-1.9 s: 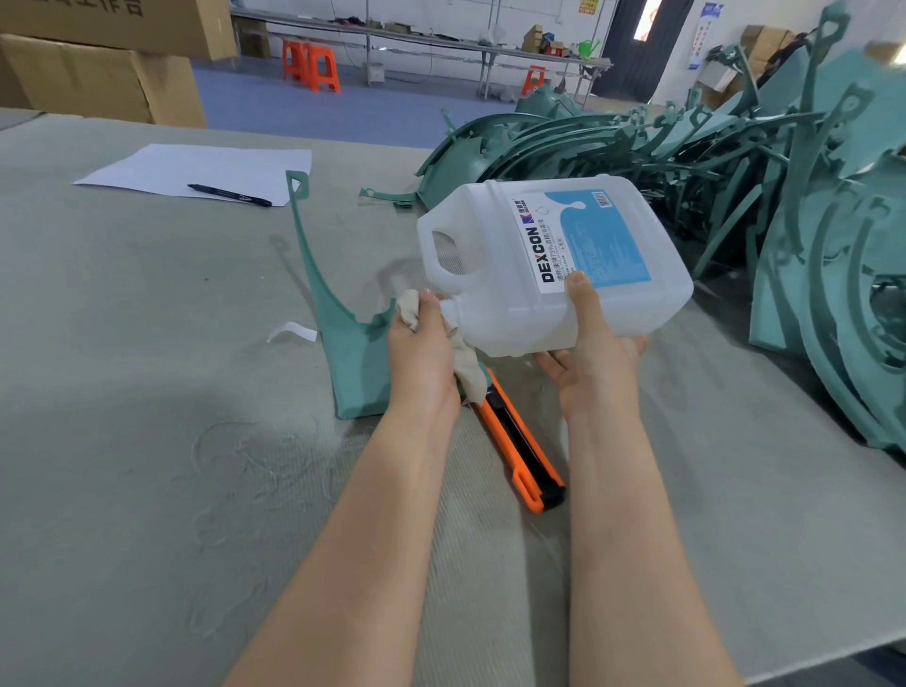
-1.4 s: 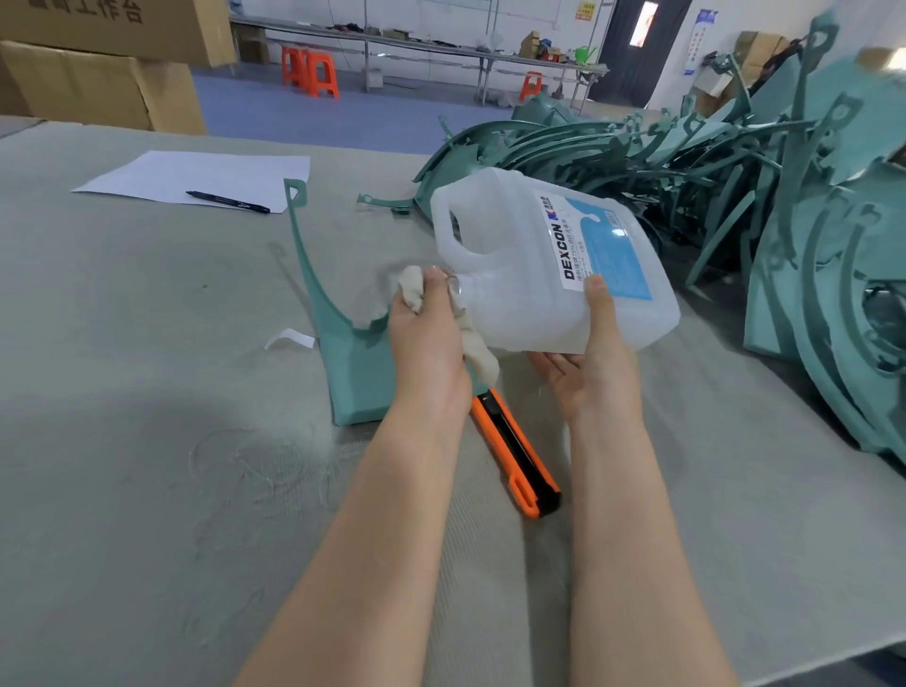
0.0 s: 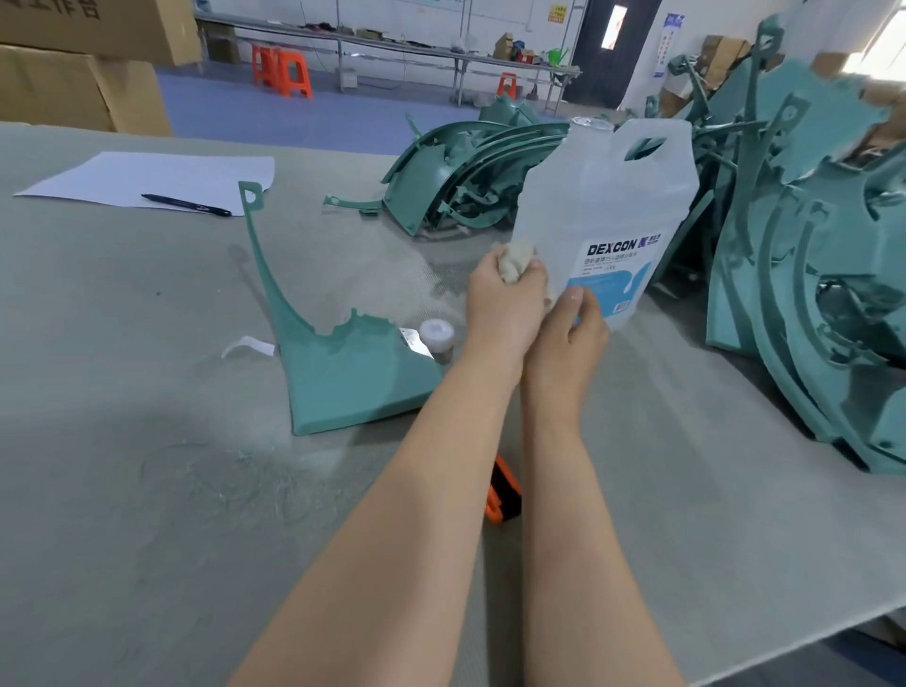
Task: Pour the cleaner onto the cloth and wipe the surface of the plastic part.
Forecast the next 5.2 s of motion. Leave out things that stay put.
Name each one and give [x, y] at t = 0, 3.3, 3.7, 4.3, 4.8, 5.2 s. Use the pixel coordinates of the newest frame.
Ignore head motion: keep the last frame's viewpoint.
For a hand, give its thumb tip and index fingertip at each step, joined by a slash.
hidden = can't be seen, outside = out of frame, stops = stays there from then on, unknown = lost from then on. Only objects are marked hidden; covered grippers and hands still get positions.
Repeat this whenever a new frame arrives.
white plastic cleaner jug: [606, 224] [629, 238] stops
off-white cloth: [515, 262] hidden hidden [245, 351] [257, 342] [236, 323]
green plastic part with long arm: [347, 371] [347, 371] [347, 371] [344, 362] [358, 337] [319, 306]
white jug cap: [436, 336] [613, 118] [630, 128] stops
right hand: [572, 293]/[565, 290] [561, 149]/[629, 111] [513, 248]/[513, 223] [380, 352]/[432, 319] [401, 314]/[432, 292] [393, 290]/[408, 283]

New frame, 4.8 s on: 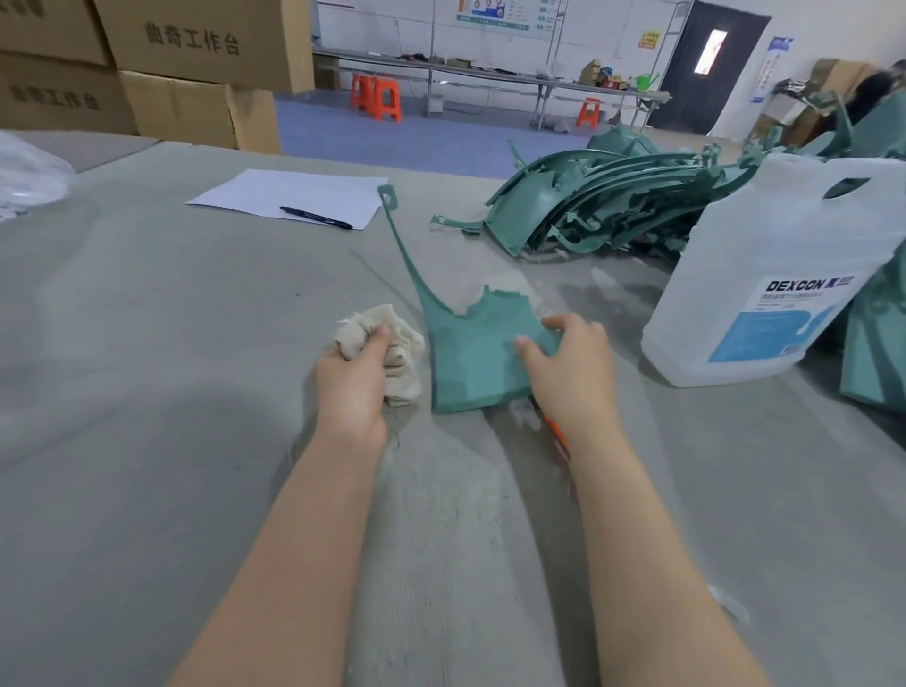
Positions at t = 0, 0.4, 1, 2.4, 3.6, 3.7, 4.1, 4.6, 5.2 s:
off-white cloth: [389, 347] [381, 328] [416, 408] [377, 312] [457, 353] [484, 330] [414, 304] [413, 307] [485, 301]
green plastic part with long arm: [477, 351] [457, 319] [445, 324] [453, 332] [460, 282] [428, 318] [465, 287] [449, 286] [444, 334]
left hand: [383, 328]/[386, 333] [345, 286]/[415, 303] [357, 306]/[409, 332] [412, 310]/[414, 315] [436, 299]/[478, 304] [424, 305]/[462, 293] [417, 296]/[452, 286] [389, 289]/[417, 281] [432, 302]/[470, 282]
right hand: [518, 333]/[546, 314] [520, 310]/[533, 304] [501, 315]/[523, 307] [504, 319]/[514, 312] [500, 307]/[478, 302] [547, 301]/[527, 290] [408, 343]/[415, 280] [441, 348]/[417, 291] [501, 306]/[506, 281]

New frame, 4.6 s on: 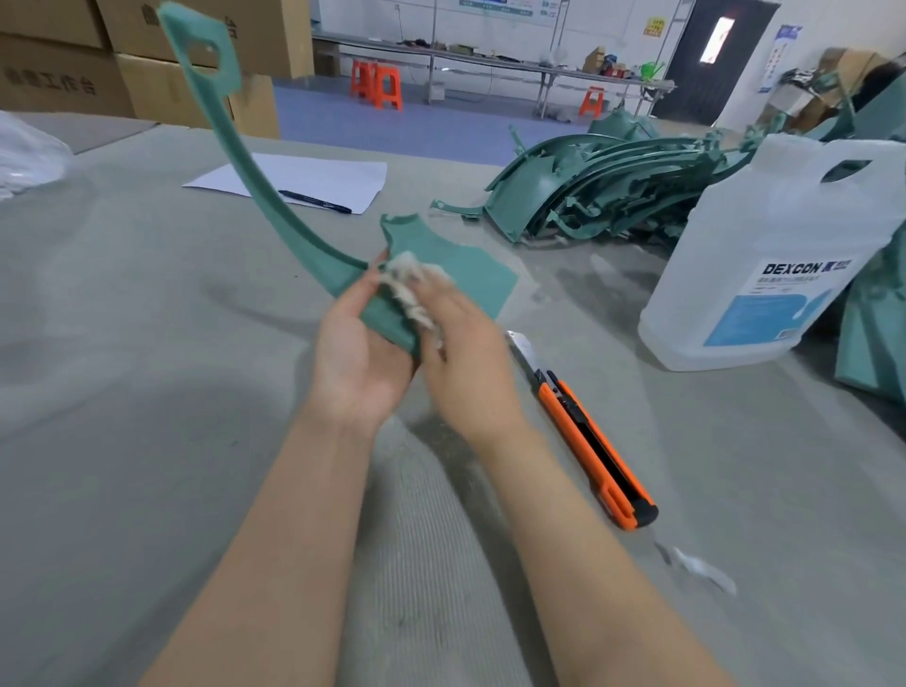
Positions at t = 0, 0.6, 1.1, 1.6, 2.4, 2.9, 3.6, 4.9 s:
off-white cloth: [411, 286] [482, 280] [437, 278] [572, 263] [401, 279] [398, 283] [424, 271] [545, 292]
green plastic part with long arm: [446, 265] [441, 313] [419, 304] [453, 301] [446, 258] [446, 269] [440, 223] [461, 336]
left hand: [386, 268]/[414, 259] [429, 280]/[467, 261] [412, 271]/[447, 259] [417, 270]/[435, 242] [388, 260]/[425, 246] [383, 265]/[417, 247] [397, 260]/[439, 244] [391, 251]/[465, 283]
right hand: [437, 327]/[414, 270] [498, 285]/[503, 261] [446, 327]/[430, 278] [583, 284]/[581, 255] [404, 315]/[401, 270] [416, 315]/[406, 270] [419, 303]/[428, 250] [527, 276]/[529, 325]

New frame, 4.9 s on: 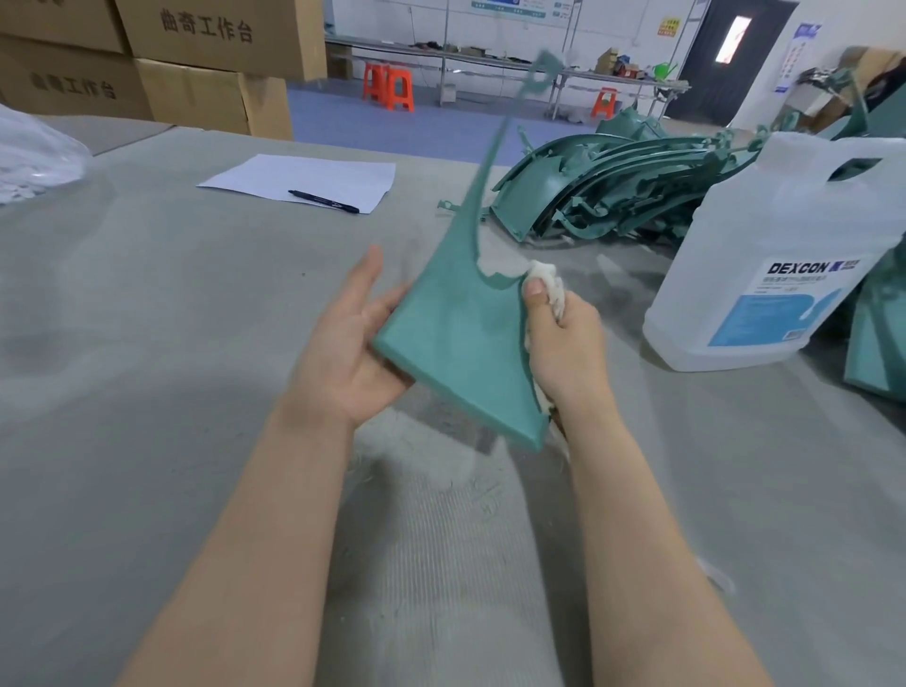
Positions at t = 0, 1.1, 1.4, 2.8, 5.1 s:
off-white cloth: [548, 290] [506, 273] [555, 285] [569, 322] [537, 256]
green plastic part with long arm: [464, 333] [447, 285] [484, 308] [496, 302] [473, 273]
left hand: [396, 249]/[467, 280] [467, 290]/[473, 287] [497, 314]/[508, 313] [472, 333]/[473, 350] [416, 222]/[487, 236]
right hand: [530, 274]/[532, 323] [486, 277]/[518, 242] [542, 270]/[530, 305] [592, 275]/[575, 284] [516, 274]/[539, 248]

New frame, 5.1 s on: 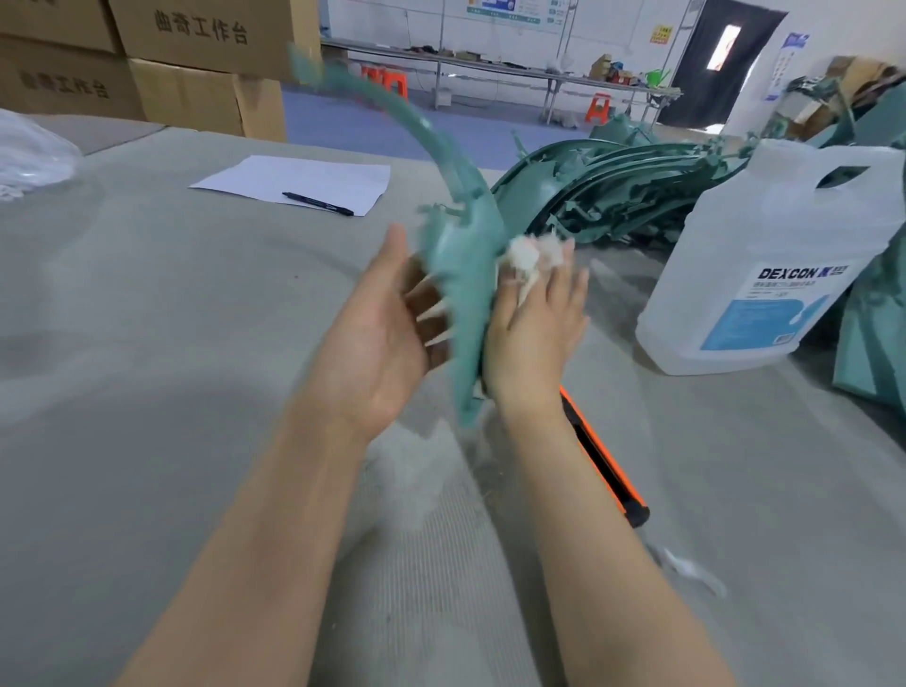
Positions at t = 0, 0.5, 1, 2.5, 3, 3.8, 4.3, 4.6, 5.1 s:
off-white cloth: [531, 259] [507, 299] [482, 340] [437, 338] [392, 324] [452, 364] [455, 392] [447, 374] [432, 392]
green plastic part with long arm: [467, 276] [530, 304] [425, 242] [404, 275] [394, 244] [384, 226] [416, 223] [418, 213] [415, 202]
left hand: [410, 225]/[481, 239] [542, 326]/[500, 284] [422, 276]/[427, 259] [363, 263]/[440, 268] [311, 254]/[415, 266] [360, 250]/[378, 226] [406, 258]/[423, 239] [411, 258]/[435, 245] [414, 255]/[439, 250]

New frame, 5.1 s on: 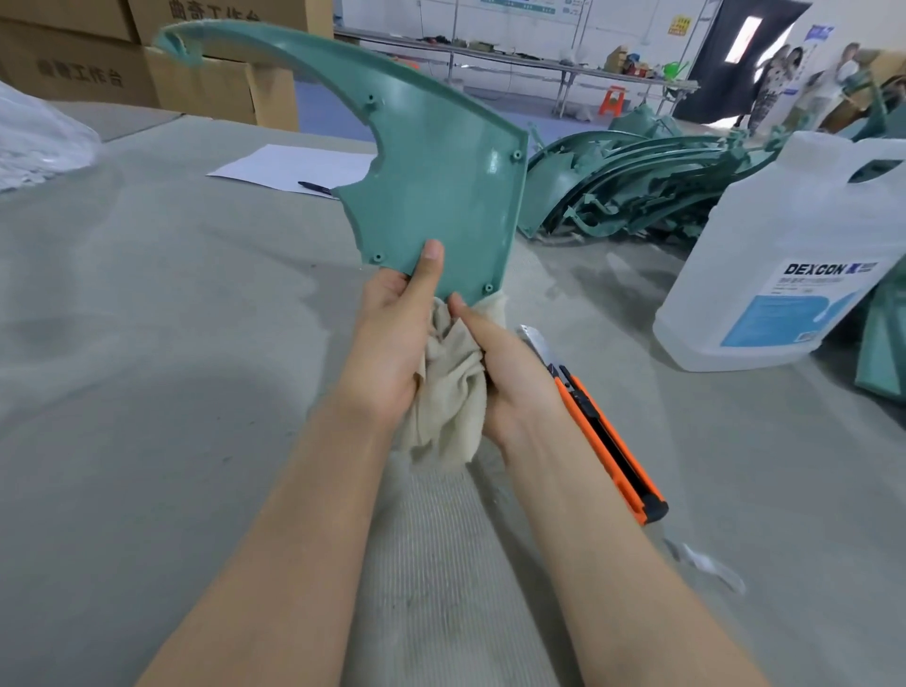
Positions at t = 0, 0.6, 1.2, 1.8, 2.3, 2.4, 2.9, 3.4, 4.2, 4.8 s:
off-white cloth: [450, 382] [486, 331] [493, 361] [526, 352] [527, 297] [527, 303] [570, 342] [547, 336] [557, 349] [596, 346]
green plastic part with long arm: [439, 191] [404, 194] [466, 204] [467, 288] [458, 330] [450, 330] [533, 261] [479, 264] [451, 272] [434, 286]
left hand: [437, 244]/[462, 240] [413, 241]/[429, 226] [456, 253]/[476, 245] [454, 268]/[467, 263] [469, 293]/[484, 288] [467, 297]/[484, 292] [462, 222]/[510, 240] [469, 265]/[475, 245] [439, 253]/[450, 229] [411, 266]/[437, 253]
right hand: [445, 302]/[425, 298] [560, 272]/[477, 277] [517, 272]/[492, 325] [553, 268]/[540, 300] [495, 287]/[538, 246] [491, 292]/[512, 261] [584, 285]/[577, 279] [582, 276]/[563, 282] [573, 284]/[561, 289] [605, 313]/[593, 307]

